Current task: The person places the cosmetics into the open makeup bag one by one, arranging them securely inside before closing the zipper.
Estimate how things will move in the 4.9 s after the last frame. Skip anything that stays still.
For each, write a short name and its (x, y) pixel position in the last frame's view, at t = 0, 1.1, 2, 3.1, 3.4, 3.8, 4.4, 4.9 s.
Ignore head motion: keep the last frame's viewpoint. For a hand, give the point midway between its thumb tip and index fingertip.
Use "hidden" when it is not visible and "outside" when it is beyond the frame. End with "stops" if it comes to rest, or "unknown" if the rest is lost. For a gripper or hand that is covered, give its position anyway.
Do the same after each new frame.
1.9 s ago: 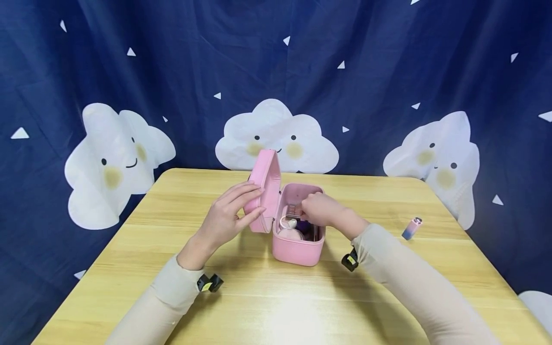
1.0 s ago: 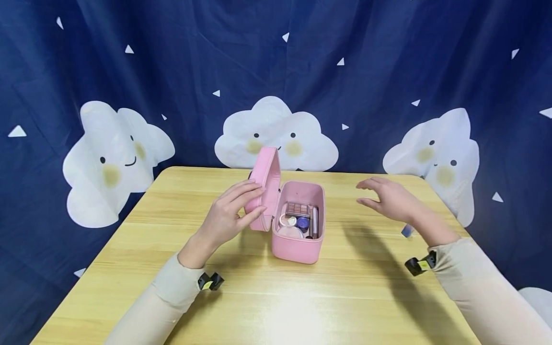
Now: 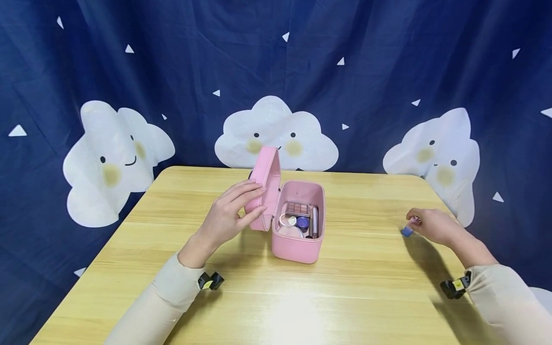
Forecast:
pink and blue gradient lipstick: (411, 226) (359, 205) (316, 226) (312, 232) hidden hidden hidden hidden
right hand: (409, 224) (358, 205) (312, 226) (309, 231) (312, 221) (320, 213) (318, 236) (322, 229)

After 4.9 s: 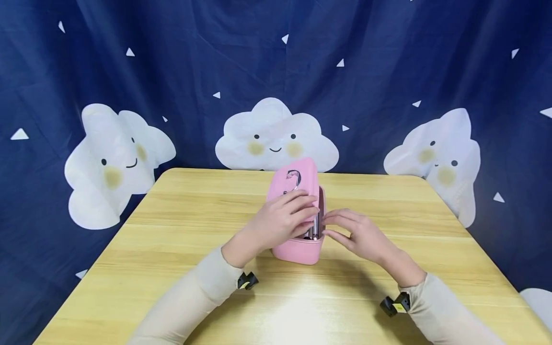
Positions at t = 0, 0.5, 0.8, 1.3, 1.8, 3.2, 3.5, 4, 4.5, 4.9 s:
left hand: (314, 218) (327, 230) (329, 237) (290, 213) (270, 213) (266, 224) (270, 225) (266, 229) (264, 235) (269, 248)
right hand: (322, 230) (332, 209) (327, 207) (309, 219) (296, 223) (297, 225) (297, 225) (296, 224) stops

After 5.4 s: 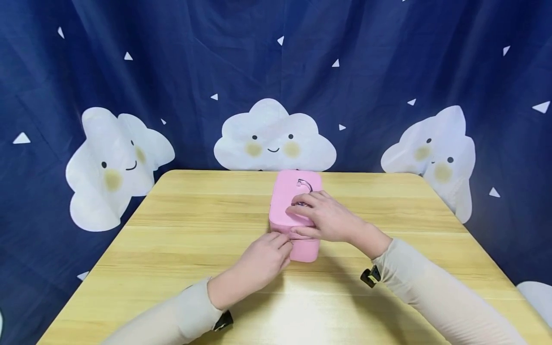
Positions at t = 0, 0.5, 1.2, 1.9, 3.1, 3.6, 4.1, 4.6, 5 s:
left hand: (289, 252) (302, 254) (320, 243) (312, 242) (261, 215) (240, 206) (247, 214) (241, 215) (238, 216)
right hand: (290, 223) (293, 222) (312, 196) (316, 202) (309, 218) (306, 218) stops

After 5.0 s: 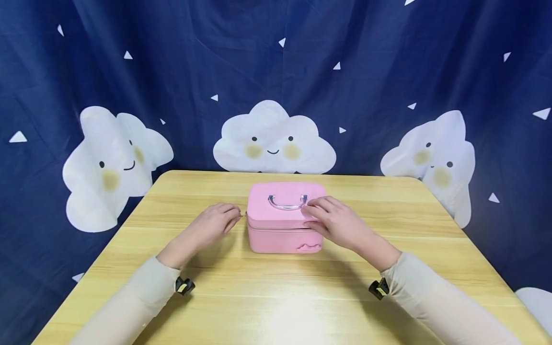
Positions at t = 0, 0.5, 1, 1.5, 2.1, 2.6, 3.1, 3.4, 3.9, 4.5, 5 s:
left hand: (238, 218) (237, 228) (247, 240) (263, 243) (296, 243) (297, 241) (276, 224) (269, 220) (257, 211) (251, 199) (273, 223)
right hand: (303, 219) (302, 217) (302, 218) (302, 218) (302, 219) (306, 222) (312, 219) (313, 220) (308, 232) (309, 224) (301, 232)

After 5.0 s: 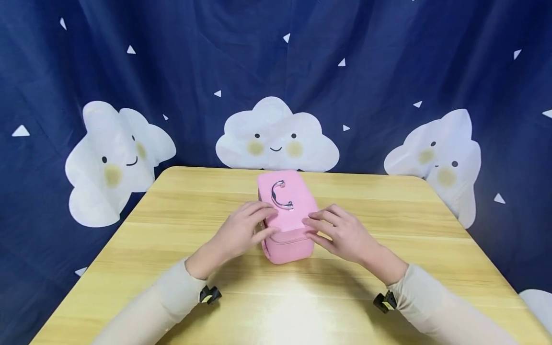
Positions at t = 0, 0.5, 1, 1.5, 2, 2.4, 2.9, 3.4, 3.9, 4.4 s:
left hand: (275, 221) (268, 222) (254, 217) (258, 216) (253, 218) (253, 221) (253, 236) (257, 252) (278, 257) (298, 258)
right hand: (303, 230) (294, 233) (292, 233) (293, 232) (292, 233) (292, 231) (291, 232) (291, 232) (290, 232) (297, 222)

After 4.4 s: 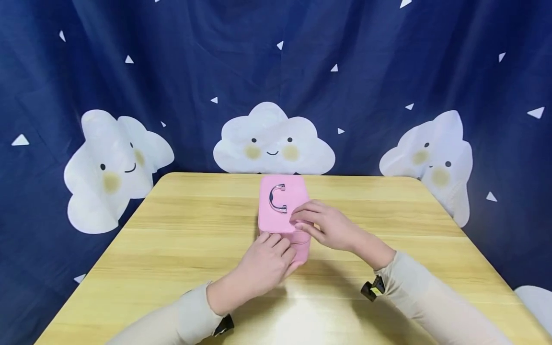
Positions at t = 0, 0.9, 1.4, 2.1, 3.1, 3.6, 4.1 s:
left hand: (294, 259) (294, 242) (281, 240) (268, 227) (238, 212) (240, 210) (233, 214)
right hand: (292, 224) (305, 213) (301, 225) (299, 223) (298, 219) stops

